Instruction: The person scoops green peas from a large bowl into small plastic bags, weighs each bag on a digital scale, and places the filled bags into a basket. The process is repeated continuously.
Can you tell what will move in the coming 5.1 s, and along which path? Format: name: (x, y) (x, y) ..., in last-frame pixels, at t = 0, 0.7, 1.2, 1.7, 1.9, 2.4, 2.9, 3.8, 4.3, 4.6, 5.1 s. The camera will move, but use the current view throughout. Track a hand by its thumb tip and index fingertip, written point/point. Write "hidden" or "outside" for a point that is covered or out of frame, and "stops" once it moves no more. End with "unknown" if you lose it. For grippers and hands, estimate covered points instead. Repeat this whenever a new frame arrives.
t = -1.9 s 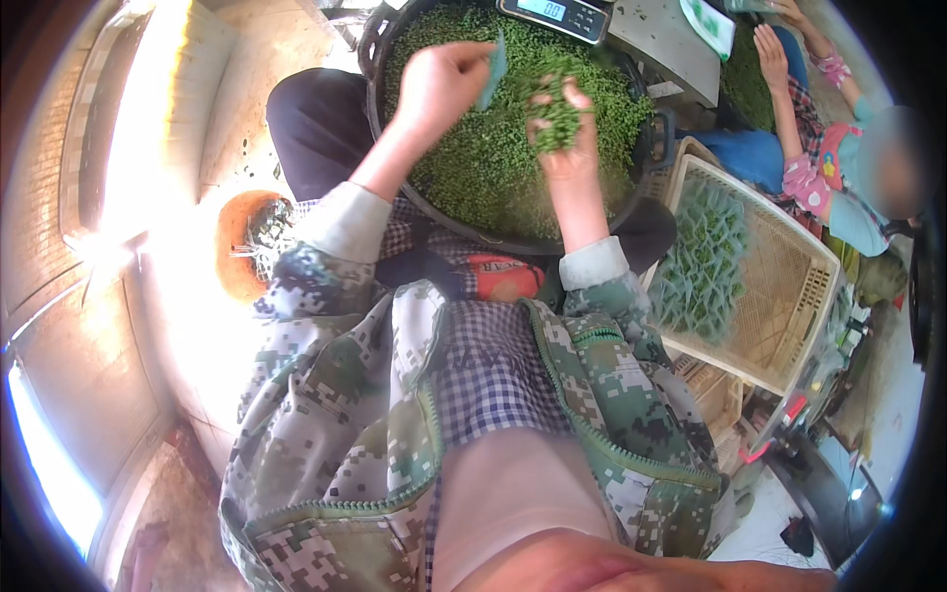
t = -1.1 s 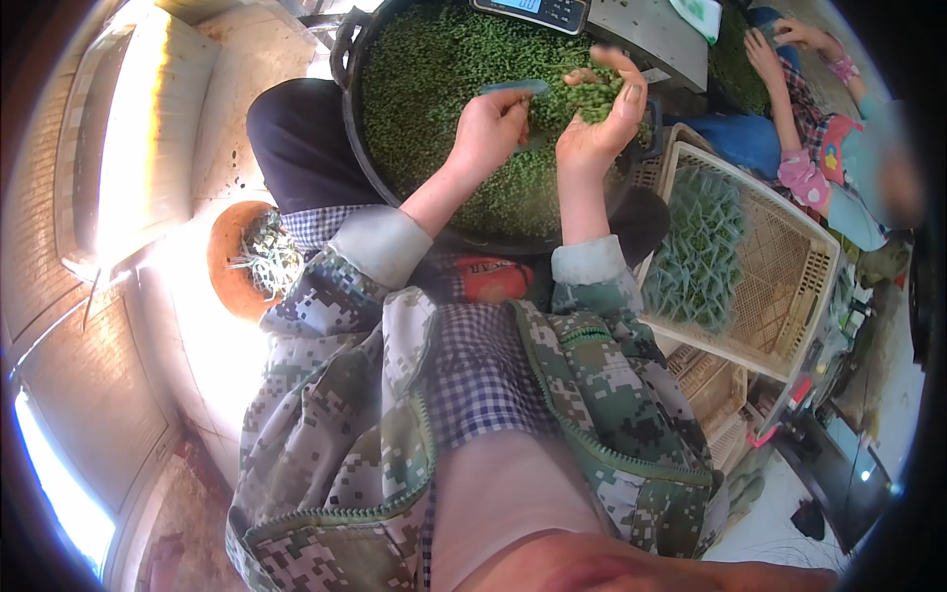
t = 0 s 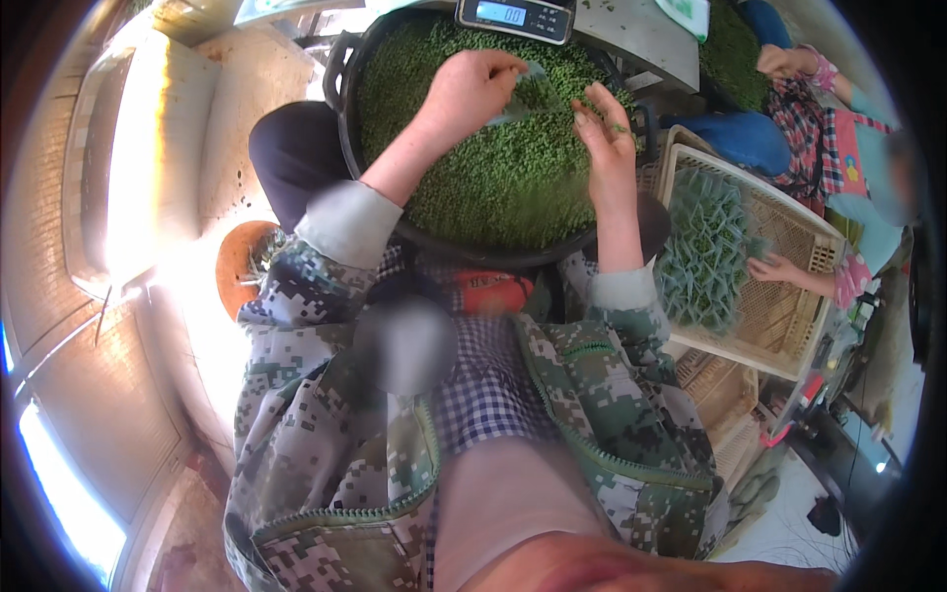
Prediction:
small clear plastic bag: (525, 93) outside outside outside outside outside outside outside outside outside (568, 83)
left hand: (510, 73)/(521, 66) (548, 154)/(547, 133) (521, 106)/(519, 102) outside outside outside outside (507, 104)/(514, 80) (496, 112)/(510, 87) (503, 44)/outside (569, 117)/(566, 64)
right hand: (574, 120)/(592, 89) (506, 163)/(504, 150) (511, 157)/(502, 147) (526, 139)/(519, 127) (555, 73)/(555, 64) outside outside (519, 94)/(518, 87) outside outside (580, 144)/(600, 118)

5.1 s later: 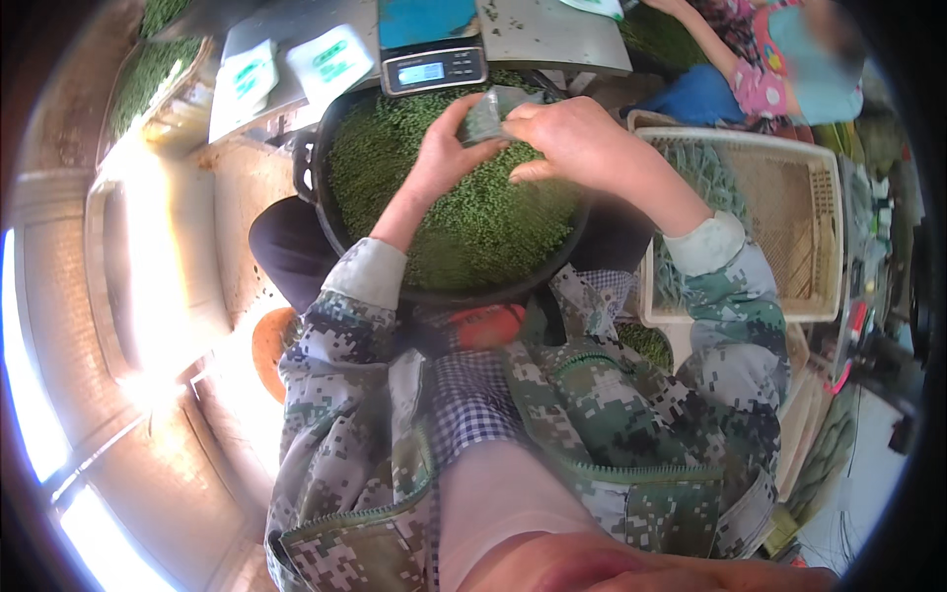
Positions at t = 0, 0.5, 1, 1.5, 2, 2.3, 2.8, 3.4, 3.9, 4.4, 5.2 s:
small clear plastic bag: (497, 115) (583, 171) (727, 282) hidden hidden hidden hidden hidden hidden hidden hidden
small clear plastic bag: hidden hidden hidden hidden (335, 66) (436, 121) (441, 138) (318, 162) (391, 167) (450, 162) (444, 154)
handful of green peas: hidden hidden hidden hidden hidden hidden hidden (431, 210) (463, 166) (495, 147) (468, 157)
left hand: (505, 146)/(488, 99) (569, 190)/(589, 146) (481, 178)/(492, 150) (332, 93)/(313, 94) (331, 88)/(330, 87) (423, 130)/(425, 115) (406, 149)/(410, 135) (308, 174)/(304, 158) (380, 168)/(380, 151) (454, 164)/(457, 168) (449, 164)/(457, 157)
right hand: (515, 169)/(526, 138) (623, 184)/(634, 168) (741, 269)/(747, 271) (529, 138)/(529, 124) (430, 174)/(428, 164) (459, 111)/(434, 121) (481, 119)/(465, 129) (429, 222)/(419, 194) (457, 185)/(455, 170) (519, 117)/(496, 110) (471, 161)/(465, 146)

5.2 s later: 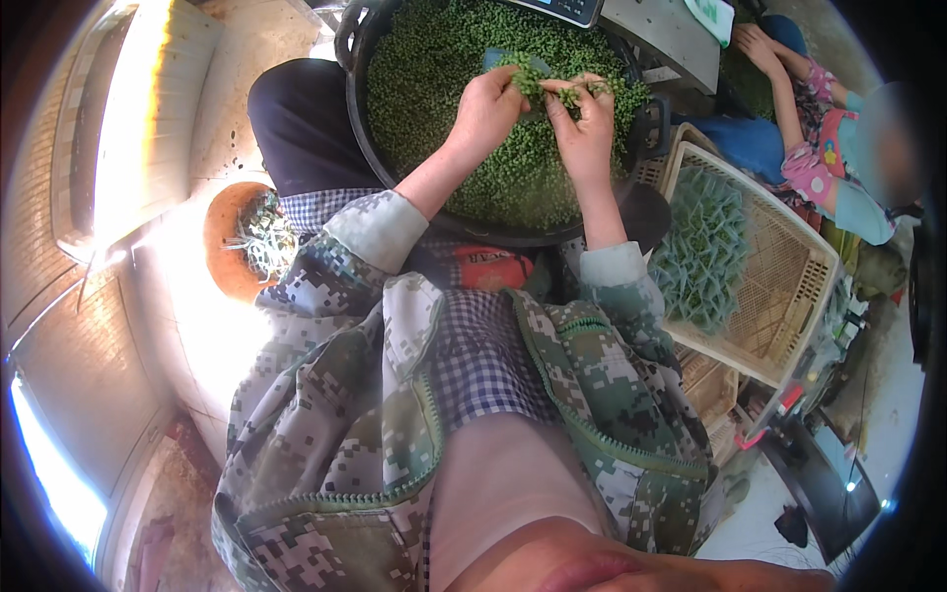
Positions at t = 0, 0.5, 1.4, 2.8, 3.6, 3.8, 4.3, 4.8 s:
small clear plastic bag: (515, 74) (521, 75) (533, 75) hidden hidden hidden hidden outside
small sprig of green peas: hidden hidden hidden hidden (545, 123) (567, 94) (511, 48) (606, 20)
left hand: (517, 86)/(525, 83) (519, 87)/(530, 80) (554, 117)/(569, 103) (410, 149)/(407, 146) (457, 114)/(463, 113) (462, 104)/(472, 99) (460, 111)/(459, 110) (477, 113)/(478, 116)
right hand: (548, 93)/(549, 77) (555, 104)/(572, 82) (540, 100)/(557, 91) (576, 123)/(570, 119) (536, 126)/(545, 120) (554, 98)/(563, 95) (502, 54)/(513, 44) (600, 22)/(611, 23)

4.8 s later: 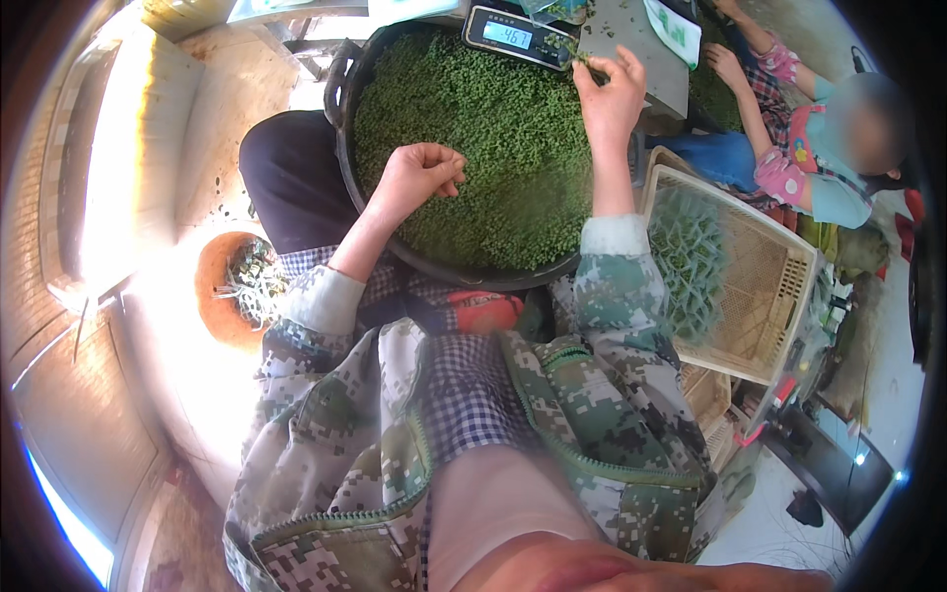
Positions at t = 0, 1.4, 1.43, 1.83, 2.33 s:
left hand: (461, 163)/(462, 165) (231, 191)/(236, 177) (216, 211)/(219, 199) (267, 106)/(264, 89) (526, 8)/(520, 1)
right hand: (574, 64)/(585, 63) (517, 94)/(516, 95) (517, 92)/(515, 93) (561, 33)/(555, 27) (548, 40)/(542, 12)

